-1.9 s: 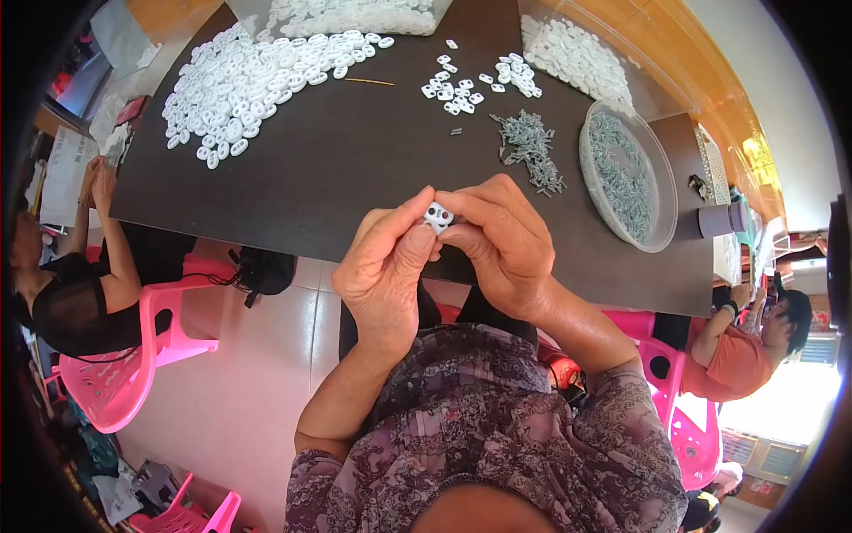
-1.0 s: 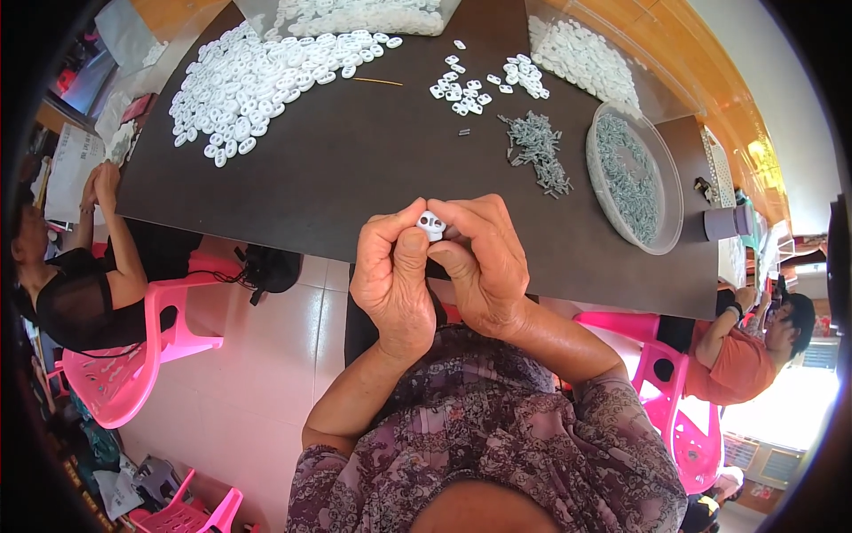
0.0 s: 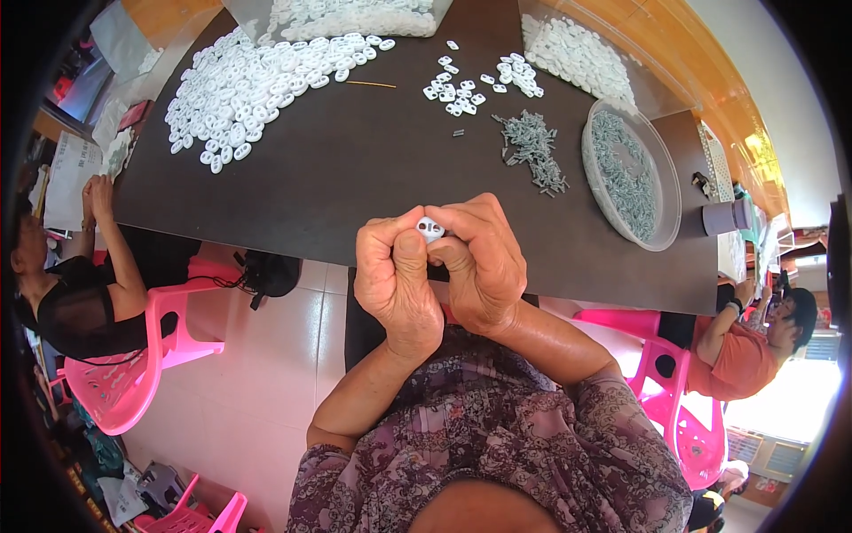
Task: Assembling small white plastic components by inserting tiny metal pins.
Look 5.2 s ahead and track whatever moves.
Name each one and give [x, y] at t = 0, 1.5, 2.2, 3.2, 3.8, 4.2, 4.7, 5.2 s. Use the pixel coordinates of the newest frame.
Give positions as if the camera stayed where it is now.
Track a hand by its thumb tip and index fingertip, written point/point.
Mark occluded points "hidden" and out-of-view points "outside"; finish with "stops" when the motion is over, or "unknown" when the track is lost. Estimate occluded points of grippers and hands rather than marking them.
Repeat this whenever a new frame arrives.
small white two-hole plastic insert: [499, 88] hidden [444, 163] [416, 203] [407, 196] [404, 195] stops
left hand: [411, 231]/[419, 215] [420, 208]/[417, 184] [423, 202]/[422, 183] [421, 215]/[423, 197] [413, 203]/[412, 195] [412, 203]/[413, 197] [405, 199]/[406, 190] [402, 198]/[405, 192]
right hand: [429, 236]/[440, 209] [504, 93]/[502, 89] [454, 160]/[454, 167] [451, 227]/[437, 210] [470, 122]/[468, 119] [476, 135]/[473, 133] [480, 136]/[474, 132] [477, 143]/[480, 142]

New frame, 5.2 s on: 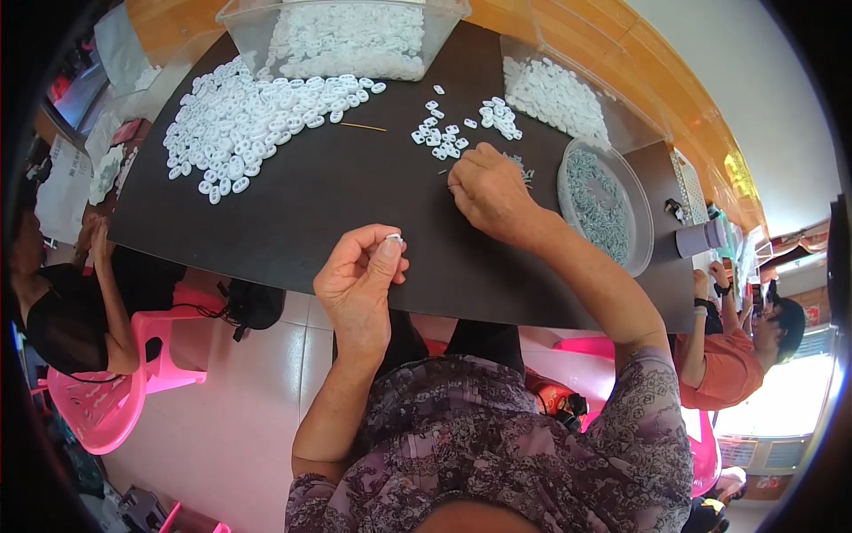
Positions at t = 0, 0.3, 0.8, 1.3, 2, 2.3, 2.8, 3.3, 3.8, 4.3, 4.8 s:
small white two-hole plastic insert: [394, 239] [393, 234] [400, 249] [403, 250] [403, 253] [401, 248] [398, 247] [385, 230] stops
tiny gray metal pin: hidden [439, 214] [412, 248] [414, 247] [412, 252] [409, 248] [406, 246] [395, 226] stops
left hand: [392, 237]/[394, 232] [392, 234]/[393, 224] [402, 250]/[404, 240] [407, 251]/[405, 241] [406, 255]/[409, 250] [404, 253]/[406, 243] [399, 252]/[400, 240] [386, 234]/[385, 212] stops
right hand: [459, 184]/[461, 183] [450, 218]/[452, 204] [424, 244]/[427, 230] [423, 246]/[425, 231] [420, 249]/[424, 237] [417, 245]/[418, 229] [412, 241]/[417, 228] [462, 136]/[460, 131] [503, 122]/[494, 112] [491, 117]/[485, 115] [489, 132]/[490, 123]

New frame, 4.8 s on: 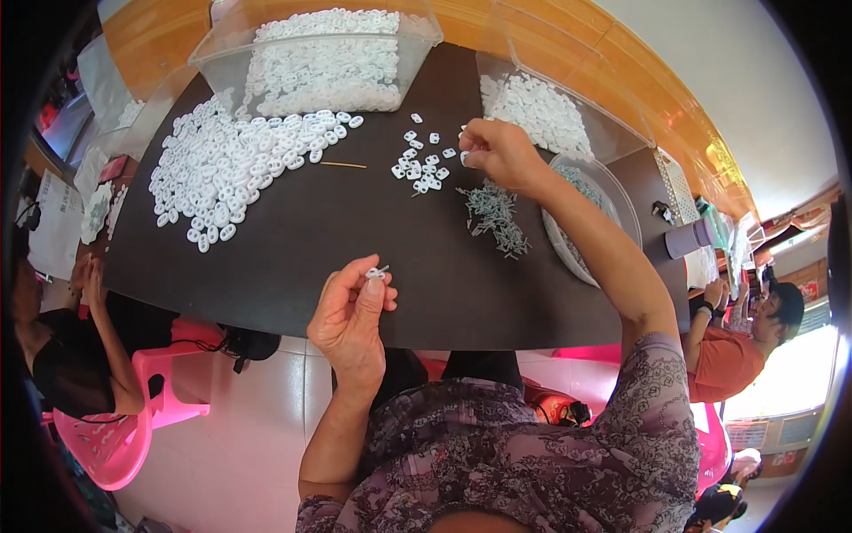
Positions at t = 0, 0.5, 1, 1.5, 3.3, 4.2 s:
small white two-hole plastic insert: [374, 274] [388, 280] [387, 290] [386, 291] [406, 296] [413, 301]
tiny gray metal pin: [383, 269] [397, 274] [396, 283] [394, 285] hidden hidden
white oval plastic shell: [466, 159] [415, 257] [403, 269] [399, 273] [406, 286] [409, 292]
left hand: [374, 278]/[370, 258] [391, 286]/[386, 261] [390, 295]/[385, 274] [388, 295]/[387, 278] [393, 294]/[394, 270] [400, 303]/[398, 278]
right hand: [469, 159]/[469, 150] [417, 258]/[413, 248] [414, 265]/[402, 254] [410, 267]/[401, 262] [419, 300]/[411, 276] [414, 309]/[415, 279]

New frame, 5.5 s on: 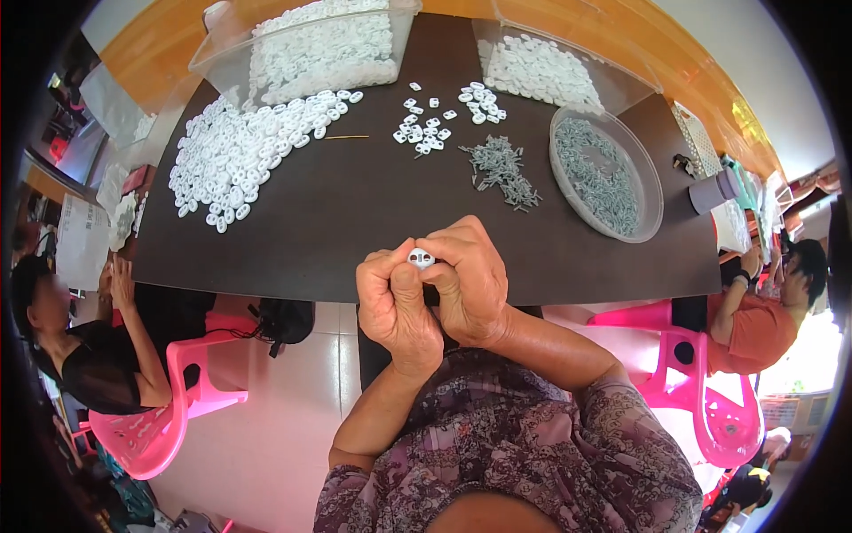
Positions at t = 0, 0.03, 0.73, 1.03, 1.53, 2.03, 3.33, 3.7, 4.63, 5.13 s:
small white two-hole plastic insert: [421, 260] [423, 260] [580, 20] hidden hidden hidden hidden hidden hidden hidden
white oval plastic shell: [421, 257] [423, 258] [580, 20] hidden hidden hidden hidden hidden hidden hidden
small white two-hole plastic insert: [450, 115] [450, 115] [450, 115] [450, 115] [438, 149] [422, 195] [387, 221] [387, 221] [387, 230] [402, 244]
tiny gray metal pin: [418, 156] [418, 156] [418, 156] [418, 156] [418, 156] [418, 156] hidden hidden hidden [410, 242]
left hand: [406, 267]/[413, 251] [407, 267]/[414, 252] [394, 220]/[388, 199] [402, 214]/[399, 200] [402, 213]/[402, 201] [410, 208]/[405, 189] [384, 218]/[385, 213] [386, 219]/[384, 207] [387, 232]/[387, 222] [404, 246]/[405, 234]
right hand: [424, 260]/[428, 242] [426, 260]/[429, 243] [586, 26]/[585, 20] [545, 35]/[535, 24] [458, 116]/[457, 117] [429, 193]/[431, 200] [428, 157]/[433, 156] [429, 160]/[434, 158] [443, 189]/[444, 184] [424, 237]/[426, 224]

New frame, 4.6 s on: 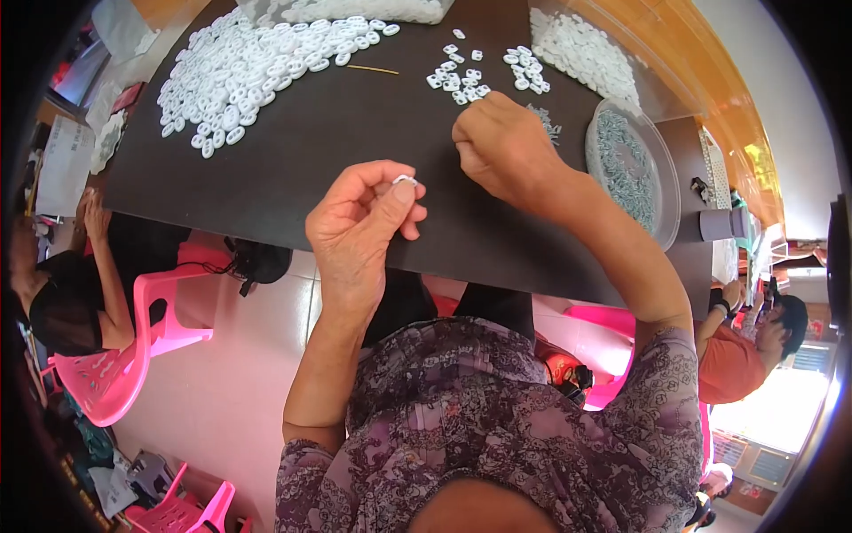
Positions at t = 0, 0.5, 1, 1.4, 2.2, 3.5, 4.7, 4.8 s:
small white two-hole plastic insert: [405, 181] [420, 202] [420, 209] [428, 212] [421, 197] [421, 186] stops
tiny gray metal pin: hidden [433, 202] [429, 212] [434, 212] [429, 193] [432, 182] [425, 177] [429, 175]
left hand: [405, 183]/[406, 171] [424, 203]/[426, 189] [426, 209]/[426, 201] [433, 215]/[433, 205] [419, 198]/[422, 185] [413, 194]/[415, 179] [412, 187]/[414, 172] [414, 181]/[417, 169]
right hand: [471, 147]/[475, 142] [448, 197]/[454, 182] [442, 206]/[447, 191] [443, 206]/[445, 192] [442, 188]/[439, 180] [551, 86]/[544, 85] [503, 110]/[509, 111] [495, 122]/[500, 119]

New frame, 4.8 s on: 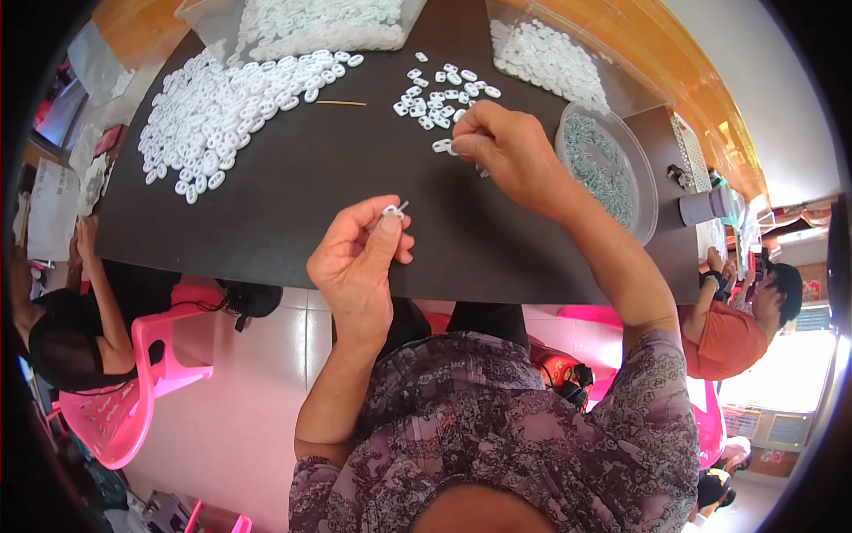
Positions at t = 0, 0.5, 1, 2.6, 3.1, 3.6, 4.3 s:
small white two-hole plastic insert: [393, 212] [390, 219] [387, 227] [392, 238] [391, 236] [391, 232] [406, 236]
tiny gray metal pin: [402, 207] [400, 204] [397, 218] [397, 229] [396, 227] hidden hidden
white oval plastic shell: [454, 149] [442, 171] [417, 197] [401, 212] [399, 212] [394, 222] [405, 226]
left hand: [390, 212]/[392, 200] [387, 213]/[389, 201] [386, 231]/[383, 211] [395, 241]/[393, 226] [394, 239]/[392, 224] [392, 234]/[385, 213] [394, 236]/[388, 207]
right hand: [463, 143]/[469, 139] [451, 183]/[441, 160] [422, 207]/[411, 188] [418, 210]/[413, 194] [416, 211]/[412, 195] [413, 216]/[409, 209] [419, 246]/[416, 216]

